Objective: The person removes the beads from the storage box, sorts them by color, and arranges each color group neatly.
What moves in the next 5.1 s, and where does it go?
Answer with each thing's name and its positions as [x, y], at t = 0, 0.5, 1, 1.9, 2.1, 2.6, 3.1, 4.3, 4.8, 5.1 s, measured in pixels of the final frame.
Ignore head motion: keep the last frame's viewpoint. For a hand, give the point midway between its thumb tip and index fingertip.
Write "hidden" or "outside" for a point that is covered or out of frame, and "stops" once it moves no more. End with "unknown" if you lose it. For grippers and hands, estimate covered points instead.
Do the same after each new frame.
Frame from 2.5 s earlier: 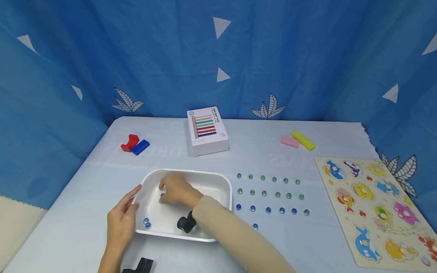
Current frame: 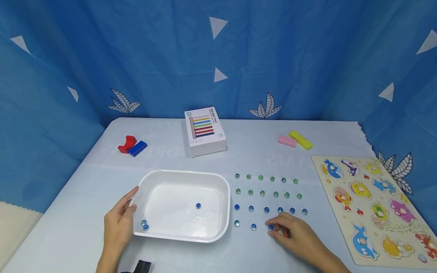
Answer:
dark blue glass bead: [198, 206] [198, 206] [198, 206] [198, 206] [198, 206] [198, 206] [164, 192] [152, 192] [204, 188] [275, 205]
right hand: [268, 232] [267, 233] [274, 229] [259, 213] [233, 199] [183, 193] [160, 192] [147, 196] [201, 192] [271, 210]

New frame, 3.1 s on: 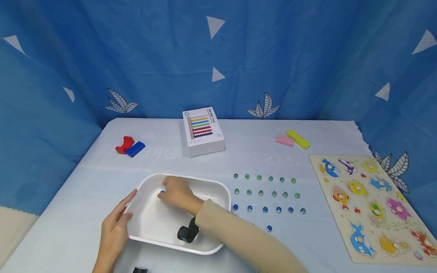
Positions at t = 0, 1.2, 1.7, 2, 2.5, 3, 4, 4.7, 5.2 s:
dark blue glass bead: [163, 193] [150, 193] [203, 189] [273, 205] [285, 229] stops
right hand: [159, 192] [145, 197] [200, 193] [270, 210] [282, 234] stops

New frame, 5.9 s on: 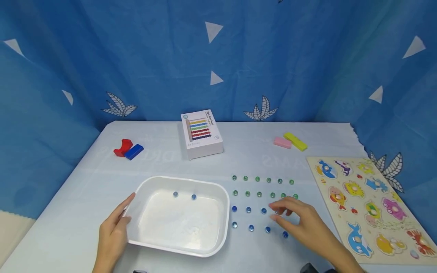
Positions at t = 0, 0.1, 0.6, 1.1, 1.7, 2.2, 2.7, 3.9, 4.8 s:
pale blue glass bead: [175, 194] [175, 194] [175, 194] [151, 195] [152, 186] [283, 201] [296, 230] stops
right hand: [268, 215] [250, 205] [168, 193] [147, 201] [150, 191] [279, 206] [294, 235] [296, 231] [188, 196]

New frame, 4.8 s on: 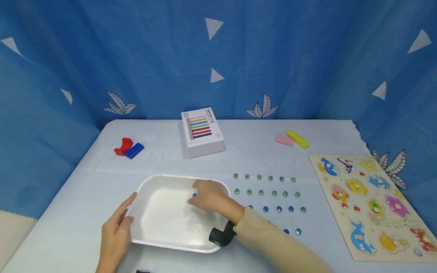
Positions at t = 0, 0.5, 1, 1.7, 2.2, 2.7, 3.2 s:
blue glass bead: [195, 196] [180, 203] [226, 191] [311, 226] stops
right hand: [189, 195] [178, 206] [222, 194] [310, 231] [309, 232] [307, 229] [295, 234]

